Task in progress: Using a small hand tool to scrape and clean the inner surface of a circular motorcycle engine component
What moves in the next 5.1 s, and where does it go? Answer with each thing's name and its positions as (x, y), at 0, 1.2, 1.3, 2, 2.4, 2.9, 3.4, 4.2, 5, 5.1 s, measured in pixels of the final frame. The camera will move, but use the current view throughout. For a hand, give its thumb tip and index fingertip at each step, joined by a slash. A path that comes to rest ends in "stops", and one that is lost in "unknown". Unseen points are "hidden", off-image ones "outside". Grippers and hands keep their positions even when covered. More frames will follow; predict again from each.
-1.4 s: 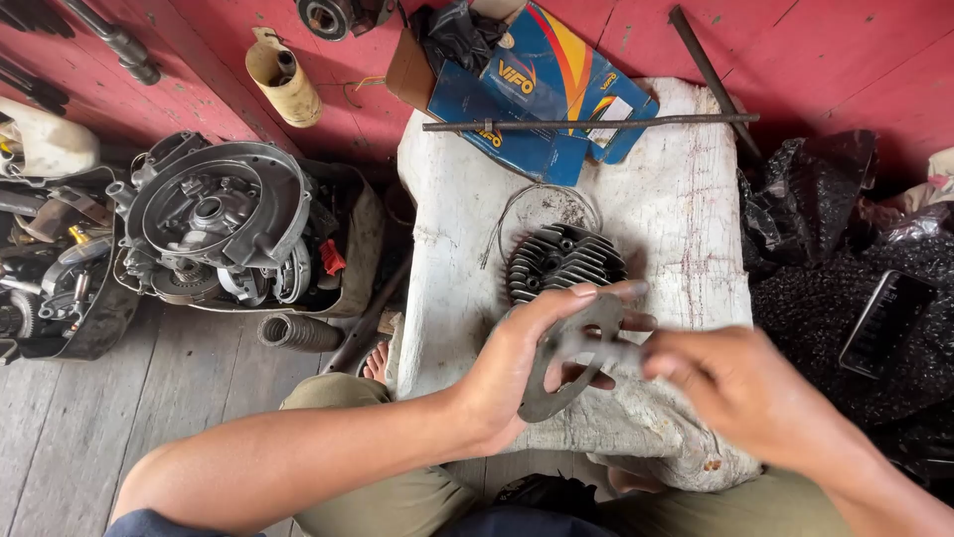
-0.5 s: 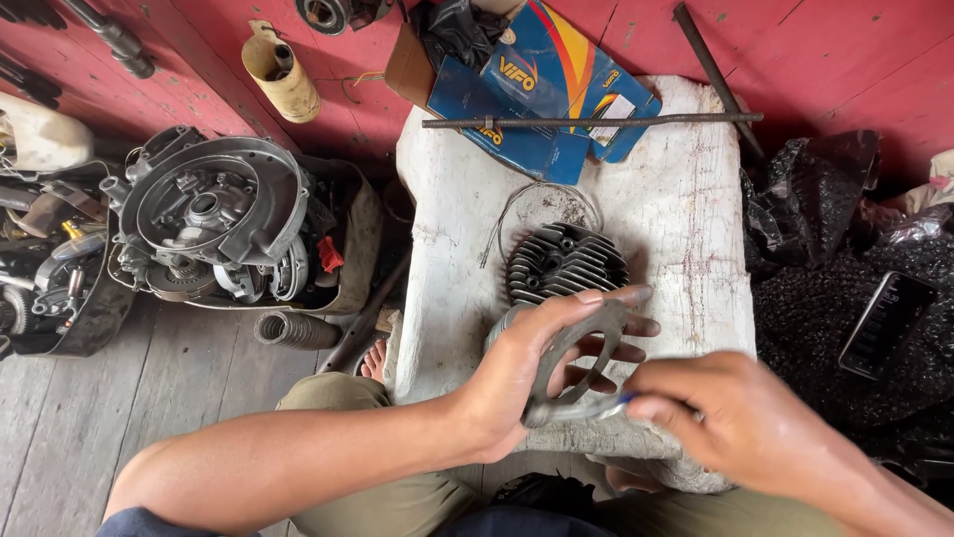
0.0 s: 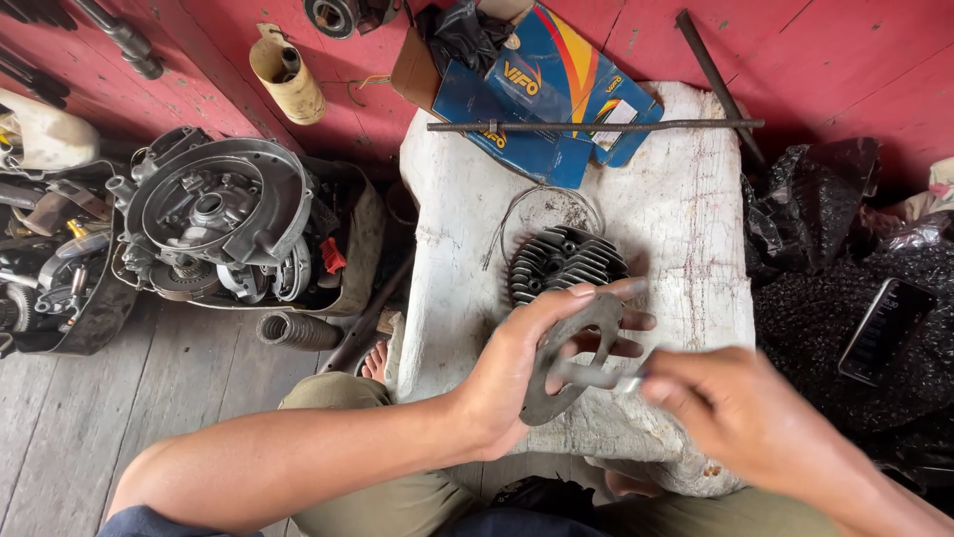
toothbrush: (620, 382) (622, 358) (619, 358) (617, 374) (617, 383) (629, 372) (628, 382) (623, 376) (626, 379) (634, 391)
left hand: (588, 292)/(647, 283) (555, 272)/(625, 258) (554, 274)/(624, 258) (558, 279)/(622, 264) (566, 282)/(627, 265) (574, 283)/(637, 269) (562, 279)/(628, 267) (564, 278)/(627, 265) (570, 281)/(638, 267) (574, 289)/(643, 267)
right hand: (640, 387)/(667, 417) (648, 377)/(686, 427) (647, 377)/(682, 428) (641, 391)/(688, 425) (644, 399)/(683, 430) (654, 387)/(689, 422) (656, 395)/(678, 437) (649, 389)/(694, 424) (657, 392)/(693, 426) (669, 406)/(690, 437)

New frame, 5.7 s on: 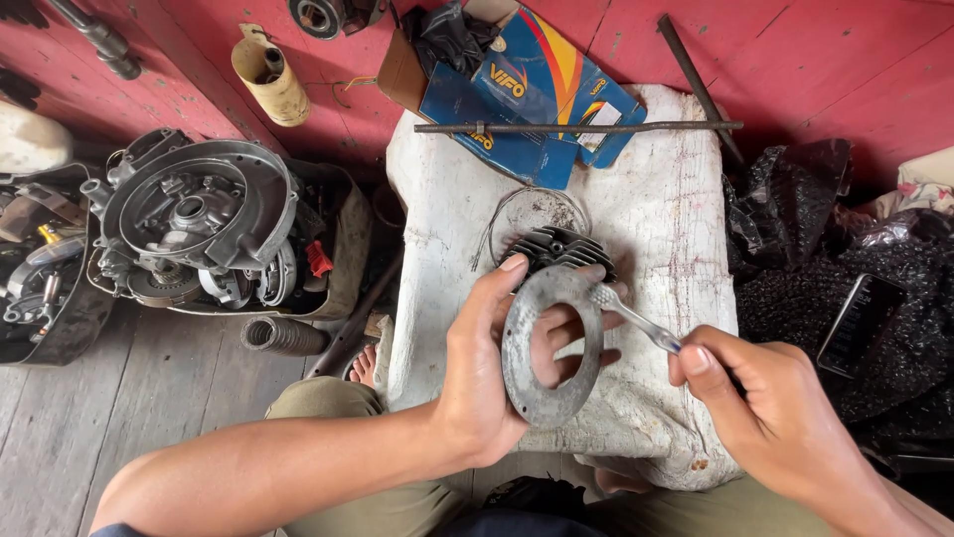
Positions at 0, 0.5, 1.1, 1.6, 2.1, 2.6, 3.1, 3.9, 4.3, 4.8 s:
flat grey metal ring plate: (525, 321) (548, 355) (536, 342) (536, 335) (540, 342) (550, 339) (554, 352) (541, 353) (542, 342) (566, 350)
toothbrush: (654, 333) (631, 335) (628, 341) (593, 400) (605, 395) (609, 382) (623, 366) (622, 365) (613, 379) (640, 379)
left hand: (516, 260)/(604, 272) (551, 280)/(629, 306) (541, 265)/(627, 284) (538, 263)/(622, 280) (543, 266)/(630, 284) (546, 269)/(631, 291) (544, 268)/(635, 300) (531, 266)/(621, 299) (526, 258)/(611, 290) (563, 269)/(645, 305)
right hand: (686, 355)/(681, 390) (656, 360)/(666, 399) (649, 358)/(675, 393) (617, 409)/(659, 431) (629, 410)/(655, 435) (636, 400)/(667, 430) (644, 388)/(660, 418) (638, 384)/(667, 414) (632, 390)/(661, 415) (664, 389)/(674, 399)

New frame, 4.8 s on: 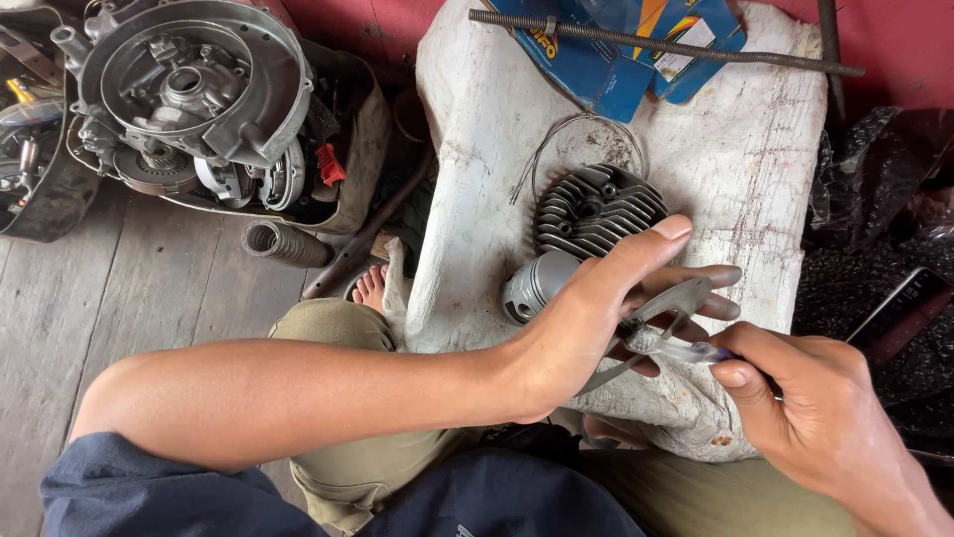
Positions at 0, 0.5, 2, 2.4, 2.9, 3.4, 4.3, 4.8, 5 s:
flat grey metal ring plate: (644, 316) (626, 318) (599, 289) (597, 282) (611, 295) (612, 296) (644, 296) stops
toothbrush: (695, 352) (694, 342) (656, 337) (654, 334) (703, 303) (676, 338) (682, 366) (695, 353) (693, 353)
left hand: (676, 220)/(745, 276) (654, 204)/(737, 267) (607, 191)/(686, 242) (600, 170)/(698, 209) (623, 181)/(707, 255) (637, 194)/(694, 246) (661, 211)/(710, 255) (657, 208)/(717, 265) (653, 209)/(718, 263)
right hand: (726, 368)/(727, 378) (718, 361)/(728, 393) (675, 361)/(692, 384) (671, 358)/(689, 384) (722, 340)/(722, 400) (694, 366)/(706, 404) (703, 387)/(726, 425) (711, 382)/(736, 427) (711, 380)/(736, 425)

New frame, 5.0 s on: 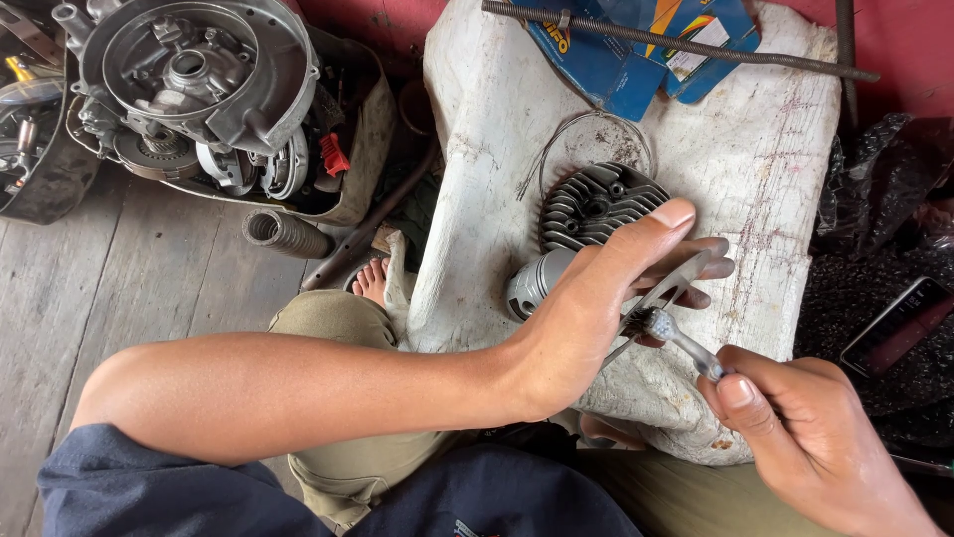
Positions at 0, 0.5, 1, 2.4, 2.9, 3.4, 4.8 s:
flat grey metal ring plate: (653, 295) (651, 297) (660, 298) (664, 288) (653, 291) (647, 295) (629, 310)
toothbrush: (701, 355) (693, 364) (697, 377) (681, 361) (681, 353) (680, 351) (684, 331)
left hand: (674, 207)/(735, 265) (676, 205)/(731, 256) (682, 217)/(743, 262) (683, 226)/(730, 263) (668, 258)/(728, 252) (669, 262)/(733, 260) (658, 260)/(731, 272)
right hand: (720, 383)/(742, 429) (712, 390)/(749, 433) (715, 401)/(742, 443) (700, 388)/(733, 431) (703, 379)/(727, 418) (706, 376)/(721, 407) (703, 361)/(723, 401)

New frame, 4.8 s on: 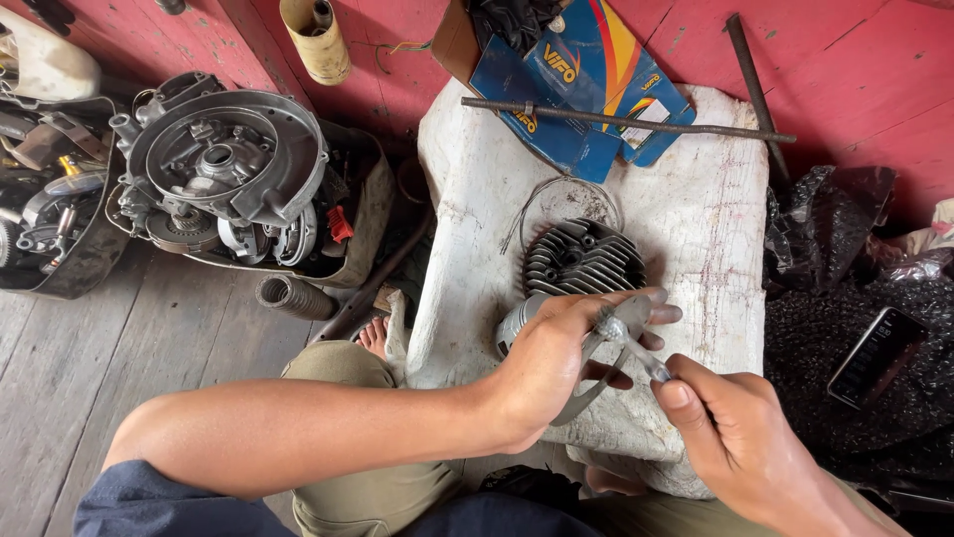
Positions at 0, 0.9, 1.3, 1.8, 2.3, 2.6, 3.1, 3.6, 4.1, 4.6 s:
flat grey metal ring plate: (593, 343) (585, 328) (586, 322) (583, 317) (596, 332) (581, 307) (541, 265) (564, 295) (559, 289) (522, 258)
toothbrush: (650, 362) (636, 375) (623, 402) (626, 393) (675, 340) (624, 394) (657, 349) (624, 401) (677, 328) (622, 393)
left hand: (611, 298)/(675, 306) (606, 284)/(668, 289) (608, 280)/(673, 287) (600, 269)/(669, 269) (621, 284)/(685, 300) (605, 255)/(665, 261) (551, 192)/(636, 211) (580, 237)/(651, 247) (568, 229)/(655, 231) (512, 205)/(601, 195)
right hand: (667, 388)/(692, 426) (654, 400)/(657, 431) (646, 420)/(640, 422) (644, 411)/(658, 431) (688, 372)/(691, 412) (644, 414)/(646, 426) (681, 374)/(696, 409) (647, 422)/(658, 438) (698, 363)/(720, 407) (645, 420)/(659, 444)

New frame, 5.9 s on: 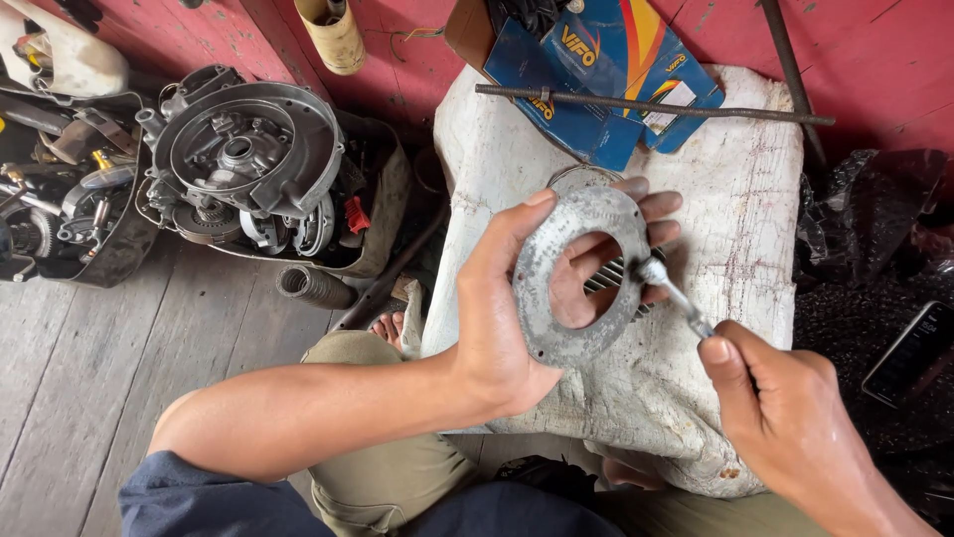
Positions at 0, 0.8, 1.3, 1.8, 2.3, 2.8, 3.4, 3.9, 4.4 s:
flat grey metal ring plate: (544, 257) (536, 245) (532, 245) (534, 247) (578, 289) (590, 305) (577, 284) (590, 289) (569, 280)
toothbrush: (689, 310) (639, 385) (648, 369) (645, 371) (705, 359) (667, 386) (708, 362) (651, 385) (663, 371)
left hand: (546, 195)/(646, 191) (538, 187)/(636, 178) (526, 190)/(630, 178) (530, 195)/(629, 180) (612, 225)/(688, 241) (627, 244)/(700, 269) (599, 222)/(708, 238) (606, 238)/(690, 242) (570, 227)/(685, 215)
right hand: (710, 349)/(728, 393) (664, 410)/(682, 429) (668, 398)/(696, 427) (664, 399)/(687, 423) (728, 360)/(734, 366) (691, 386)/(704, 390) (730, 359)/(749, 385) (672, 386)/(703, 414) (679, 374)/(711, 412)

